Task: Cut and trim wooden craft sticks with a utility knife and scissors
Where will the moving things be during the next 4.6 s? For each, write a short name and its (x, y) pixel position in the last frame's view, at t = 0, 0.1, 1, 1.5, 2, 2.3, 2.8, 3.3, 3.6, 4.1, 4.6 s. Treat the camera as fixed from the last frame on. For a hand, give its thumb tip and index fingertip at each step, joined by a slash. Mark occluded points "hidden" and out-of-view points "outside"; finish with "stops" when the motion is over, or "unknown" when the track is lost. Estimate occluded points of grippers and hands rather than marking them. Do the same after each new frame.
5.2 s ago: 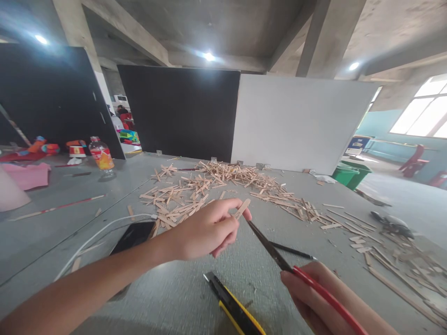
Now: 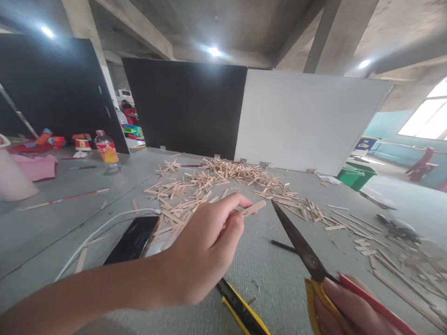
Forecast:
red and yellow scissors: hidden (311, 271) (280, 257) (279, 256) (279, 256) (278, 253) (280, 242) (278, 243) (277, 244) (320, 228) (318, 233)
yellow utility knife: (242, 309) (242, 309) (242, 309) (242, 309) (242, 309) (242, 309) (242, 309) (242, 309) (242, 309) (234, 280) (222, 236)
wooden craft stick: hidden hidden hidden (212, 201) (211, 202) (211, 201) (237, 209) (274, 283) (253, 238) (256, 252) (259, 268)
left hand: (245, 209)/(255, 221) (248, 209)/(251, 232) (231, 196)/(232, 191) (211, 201)/(210, 195) (205, 210)/(204, 206) (208, 215)/(207, 209) (233, 219)/(232, 215) (261, 313)/(276, 292) (240, 254)/(259, 245) outside (242, 266)/(254, 266)

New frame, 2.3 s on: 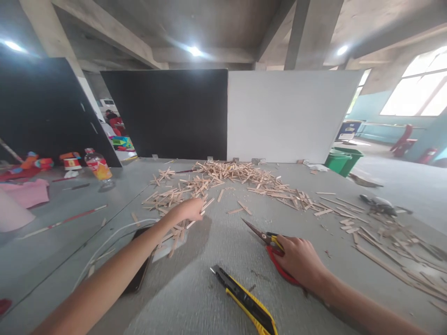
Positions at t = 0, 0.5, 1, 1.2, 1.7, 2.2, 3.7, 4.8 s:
red and yellow scissors: (272, 243) (273, 233) (271, 234) (270, 234) (307, 215) (306, 220) (301, 224) (301, 224)
yellow utility knife: (246, 300) (246, 300) (246, 300) (246, 300) (235, 273) (221, 236) stops
black pen: (275, 234) (275, 234) (275, 234) (275, 234) (275, 234) (275, 234) (283, 222) (250, 233)
wooden craft stick: (208, 204) (231, 209) (271, 270) (249, 233) (253, 245) (257, 259) hidden outside
left hand: (207, 218)/(206, 212) (229, 219)/(227, 215) (262, 297)/(273, 277) (239, 250)/(254, 239) (271, 331)/(282, 328) (242, 259)/(253, 258) outside outside
right hand: (274, 246)/(277, 250) (278, 236)/(280, 243) (277, 236)/(278, 242) (278, 237)/(278, 243) (305, 219)/(315, 229) (311, 223)/(307, 222) (301, 231)/(296, 234) (266, 239)/(260, 241)

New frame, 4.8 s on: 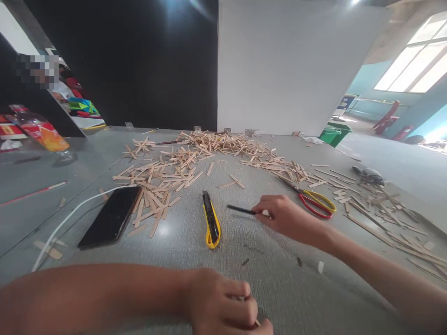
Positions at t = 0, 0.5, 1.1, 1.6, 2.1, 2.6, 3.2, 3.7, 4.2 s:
black pen: (243, 210) (249, 194) (238, 204) (255, 210) (280, 218) (278, 227) (279, 230) stops
wooden craft stick: (256, 322) (284, 309) (281, 294) (247, 237) (245, 243) (238, 243) stops
left hand: (262, 332)/(255, 332) (270, 315)/(270, 315) (266, 298)/(269, 298) (249, 265)/(250, 244) (258, 282)/(251, 252) (251, 287)/(249, 252) stops
right hand: (260, 215)/(253, 217) (263, 199)/(261, 204) (252, 210)/(248, 210) (277, 189)/(275, 193) (247, 238)/(258, 245) (239, 236)/(254, 245) (239, 234)/(253, 245) (242, 234)/(259, 244) (241, 235)/(259, 244)

